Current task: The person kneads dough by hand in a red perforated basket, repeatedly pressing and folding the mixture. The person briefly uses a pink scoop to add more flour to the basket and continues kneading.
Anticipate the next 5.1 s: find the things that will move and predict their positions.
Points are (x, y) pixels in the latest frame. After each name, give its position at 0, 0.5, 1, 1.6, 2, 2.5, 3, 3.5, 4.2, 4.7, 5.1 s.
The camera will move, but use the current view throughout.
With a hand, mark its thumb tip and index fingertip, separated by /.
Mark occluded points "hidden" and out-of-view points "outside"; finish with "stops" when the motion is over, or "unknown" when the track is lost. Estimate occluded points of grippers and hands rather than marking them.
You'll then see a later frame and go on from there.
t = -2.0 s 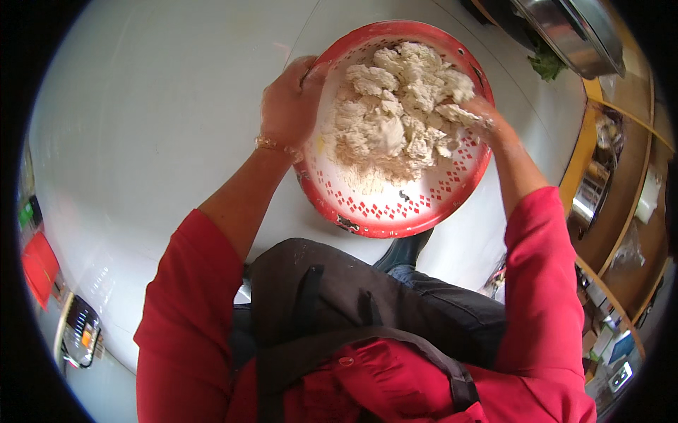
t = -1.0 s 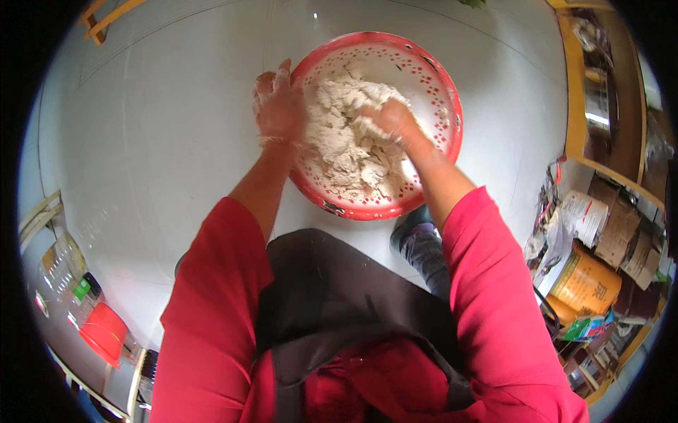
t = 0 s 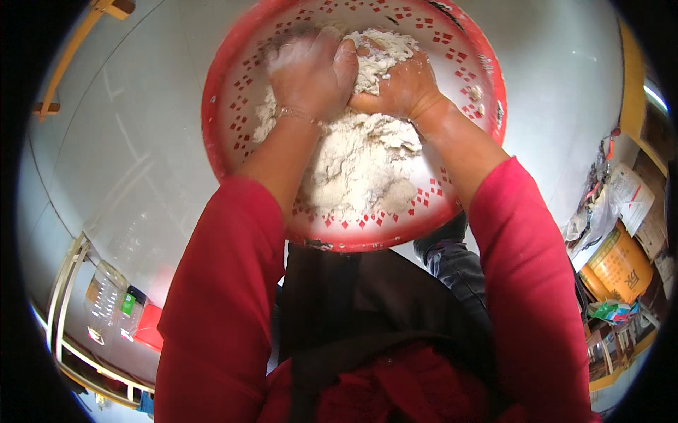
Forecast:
lump of dough: (355, 132) (358, 140) (355, 139) (356, 131) (346, 160) (347, 137) (343, 140) (337, 129) (342, 110) (360, 106) (333, 136)
left hand: (347, 50)/(334, 43) (346, 82)/(332, 73) (342, 85)/(335, 82) (359, 45)/(344, 32) (338, 111)/(323, 99) (329, 106)/(323, 103) (346, 62)/(334, 60) (354, 97)/(345, 82) (404, 66)/(385, 65) (402, 40)/(381, 28) (375, 46)/(361, 29)
right hand: (348, 89)/(347, 49) (344, 186)/(362, 168) (375, 126)/(380, 124) (374, 86)/(374, 69) (323, 200)/(350, 180) (325, 159)/(343, 148) (322, 118)/(327, 110) (387, 122)/(382, 124) (376, 141)/(388, 126) (360, 153)/(379, 149) (364, 150)/(346, 129)

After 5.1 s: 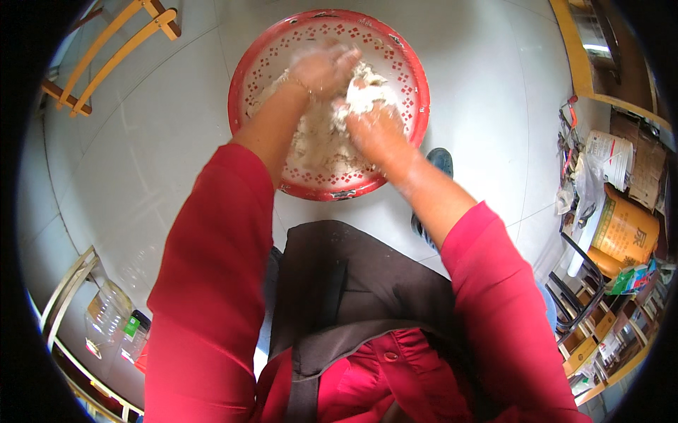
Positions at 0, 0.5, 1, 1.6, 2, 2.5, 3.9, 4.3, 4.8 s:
lump of dough: (331, 118) (335, 117) (338, 113) (327, 120) (323, 111) (330, 117) (316, 107) (325, 113) (321, 125)
left hand: (351, 56)/(342, 52) (346, 89)/(342, 85) (344, 55)/(338, 49) (324, 114)/(321, 101) (327, 102)/(328, 90) (338, 67)/(332, 68) (329, 74)/(325, 78) (332, 58)/(324, 62) (306, 103)/(303, 95)
right hand: (353, 122)/(339, 109) (354, 130)/(357, 130) (361, 99)/(364, 96) (340, 157)/(343, 144) (342, 129)/(345, 117) (338, 92)/(340, 87) (344, 108)/(350, 107) (330, 91)/(331, 76) (342, 152)/(342, 146)

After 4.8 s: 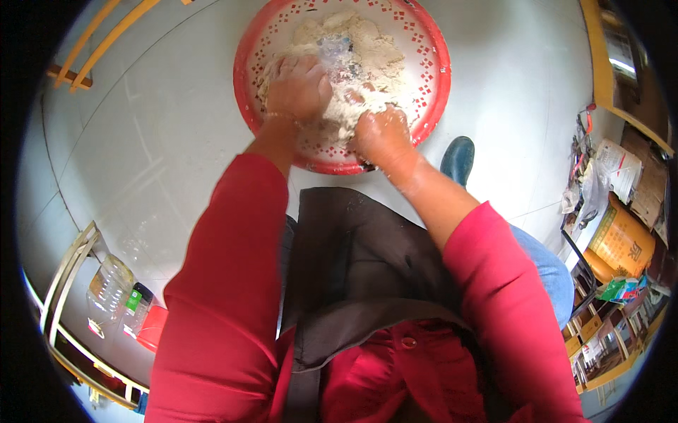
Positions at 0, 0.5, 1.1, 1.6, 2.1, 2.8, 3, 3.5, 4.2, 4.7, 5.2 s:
lump of dough: (341, 100) (340, 84) (346, 83) (339, 84) (348, 76) (317, 81) (317, 86) (317, 83) (334, 75) (332, 81) (317, 105)
red-rimmed patterned basin: (342, 78) (342, 78) (342, 78) (342, 80) (348, 75) (322, 85) stops
left hand: (326, 76)/(323, 67) (341, 44)/(332, 48) (311, 37)/(310, 35) (319, 119)/(331, 121) (324, 113)/(308, 113) (282, 118)/(273, 118) (258, 106)/(271, 112) (231, 65)/(262, 68) (302, 55)/(287, 56) (289, 42)/(282, 44) (293, 54)/(290, 56)
right hand: (362, 131)/(362, 124) (355, 94)/(356, 73) (370, 84)/(365, 72) (316, 57)/(320, 35) (372, 63)/(375, 55) (361, 68)/(359, 59) (305, 47)/(297, 28) (274, 30)/(287, 27) (355, 71)/(349, 60) (319, 53)/(301, 41) (309, 107)/(291, 91)

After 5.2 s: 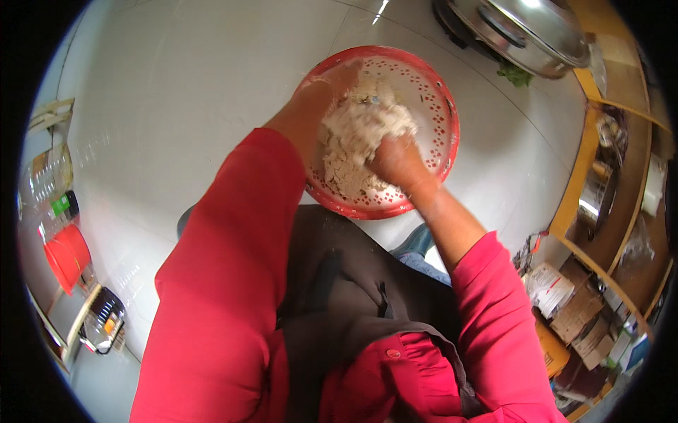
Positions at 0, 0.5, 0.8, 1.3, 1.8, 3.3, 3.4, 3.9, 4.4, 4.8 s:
lump of dough: (358, 143) (371, 147) (374, 143) (366, 145) (365, 133) (368, 139) (364, 141) (368, 153) (367, 143) (364, 144)
left hand: (363, 93)/(355, 91) (371, 125)/(367, 111) (374, 106)/(368, 101) (377, 90)/(371, 88) (340, 125)/(342, 115) (373, 83)/(366, 78) (375, 84)/(365, 79) (362, 126)/(358, 123) (371, 118)/(371, 112) (387, 94)/(376, 97)
right hand: (363, 143)/(359, 123) (384, 165)/(384, 164) (400, 135)/(399, 133) (404, 126)/(403, 123) (398, 150)/(398, 148) (391, 112)/(415, 98) (386, 108)/(410, 100) (366, 181)/(378, 147) (374, 154)/(383, 127) (390, 132)/(397, 105)

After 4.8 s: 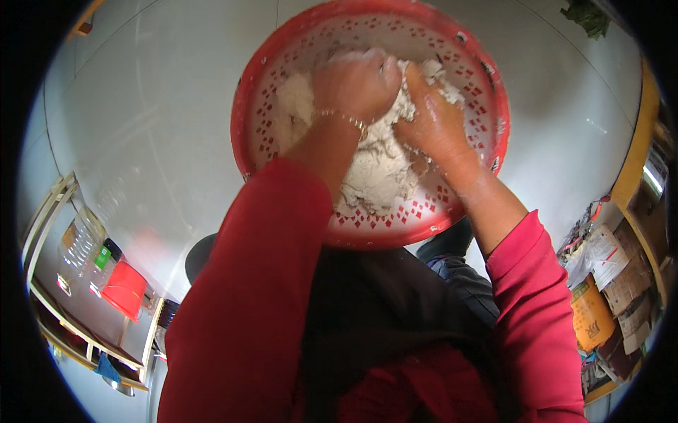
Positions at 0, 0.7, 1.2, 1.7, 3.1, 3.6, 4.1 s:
lump of dough: (371, 143) (362, 127) (366, 146) (372, 140) (386, 148) (382, 124) (396, 155)
left hand: (386, 61)/(374, 65) (335, 145)/(335, 127) (341, 112)/(341, 100) (351, 84)/(343, 81) (323, 114)/(321, 105) (349, 75)/(341, 73) (369, 179)/(367, 159)
right hand: (404, 115)/(406, 73) (348, 155)/(364, 135) (366, 124)/(376, 105) (378, 78)/(382, 72) (377, 121)/(374, 95) (402, 72)/(408, 64) (393, 188)/(397, 166)

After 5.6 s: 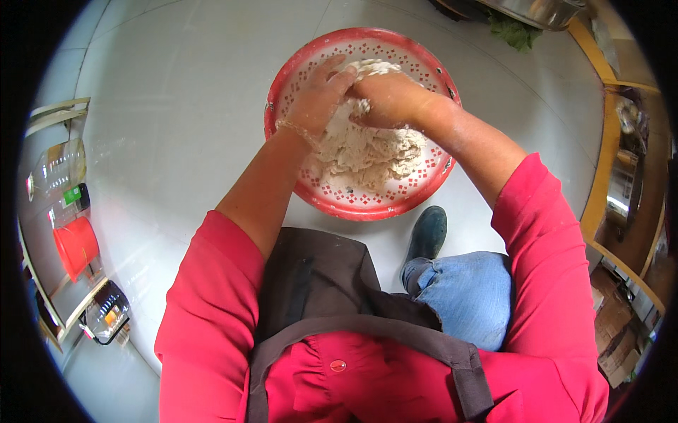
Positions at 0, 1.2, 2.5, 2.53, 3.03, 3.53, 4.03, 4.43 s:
left hand: (350, 69)/(346, 66) (314, 79)/(332, 75) (344, 59)/(349, 63) (338, 61)/(349, 64) (317, 69)/(337, 74) (355, 156)/(346, 113) (337, 160)/(359, 127) (345, 148)/(367, 123)
right hand: (358, 120)/(342, 99) (313, 104)/(304, 89) (348, 46)/(331, 46) (337, 56)/(327, 49) (290, 141)/(287, 113) (342, 76)/(338, 69) (332, 106)/(318, 95) (357, 106)/(347, 81)

